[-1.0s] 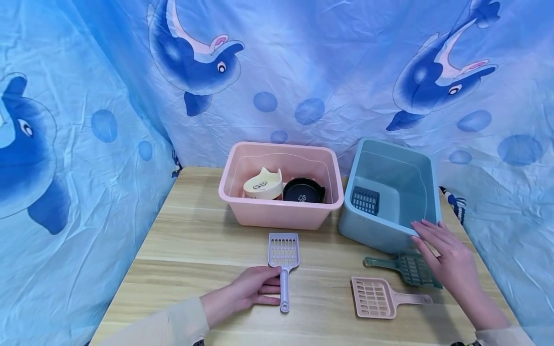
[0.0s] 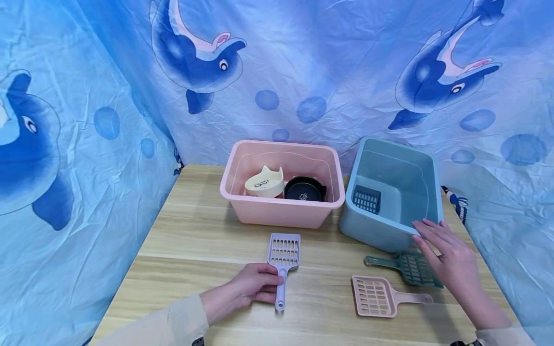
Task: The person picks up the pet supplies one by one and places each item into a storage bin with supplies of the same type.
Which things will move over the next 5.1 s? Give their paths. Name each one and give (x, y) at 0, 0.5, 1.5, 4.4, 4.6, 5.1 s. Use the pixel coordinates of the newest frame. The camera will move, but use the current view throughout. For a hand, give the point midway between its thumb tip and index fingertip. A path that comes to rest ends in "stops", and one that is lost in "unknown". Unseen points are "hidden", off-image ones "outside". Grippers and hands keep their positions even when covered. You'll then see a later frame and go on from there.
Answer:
lavender litter scoop: (283, 264) (278, 267) (325, 214) (393, 198) stops
left hand: (278, 282) (269, 287) (303, 229) (393, 176) (394, 170) (390, 165)

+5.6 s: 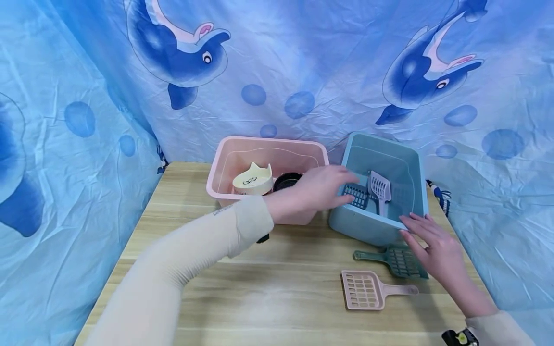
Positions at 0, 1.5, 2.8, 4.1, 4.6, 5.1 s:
left hand: (354, 190) (363, 212) stops
right hand: (399, 229) (397, 263) (385, 273) (379, 295) (377, 296) (374, 294)

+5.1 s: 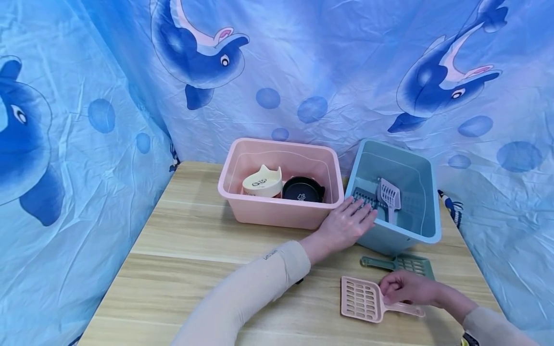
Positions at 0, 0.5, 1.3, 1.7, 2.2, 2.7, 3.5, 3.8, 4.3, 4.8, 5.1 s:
pink litter scoop: (375, 302) (381, 300) (426, 281) (426, 233) (412, 187) (392, 175) (383, 174) (379, 179) (379, 186) stops
right hand: (382, 301) (390, 299) (435, 279) (437, 232) (419, 183) (398, 173) (388, 173) (384, 178) (386, 176) (394, 176) (420, 184)

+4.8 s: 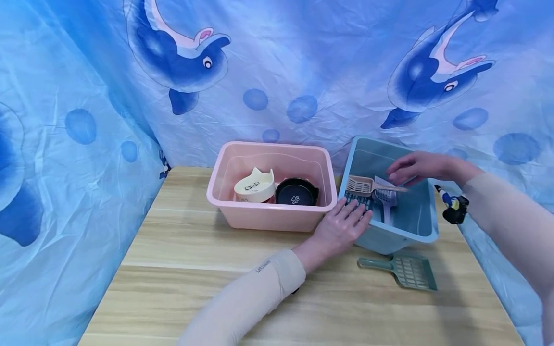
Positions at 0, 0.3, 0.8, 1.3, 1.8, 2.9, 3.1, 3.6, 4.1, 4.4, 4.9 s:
green litter scoop: (403, 269) (403, 269) (403, 269) (403, 269) (403, 269) (403, 269) (403, 269) (405, 263) (409, 264) (413, 266) (455, 273)
right hand: (388, 175) (415, 183) (459, 225) (431, 261) (400, 274) (382, 263) (381, 260) (381, 255) (386, 255) (392, 258) (428, 270)

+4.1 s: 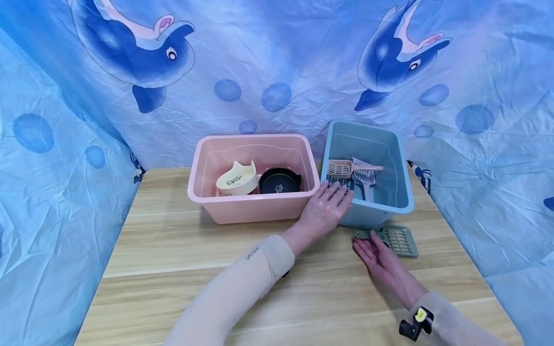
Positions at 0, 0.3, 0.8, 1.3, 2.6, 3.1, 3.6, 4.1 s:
green litter scoop: (389, 238) (392, 240) (429, 241) (459, 192) (355, 158) (348, 171) (344, 172) (340, 171)
right hand: (367, 233) (373, 235) (405, 242) (430, 200) (358, 177) (351, 182) (349, 180) unknown

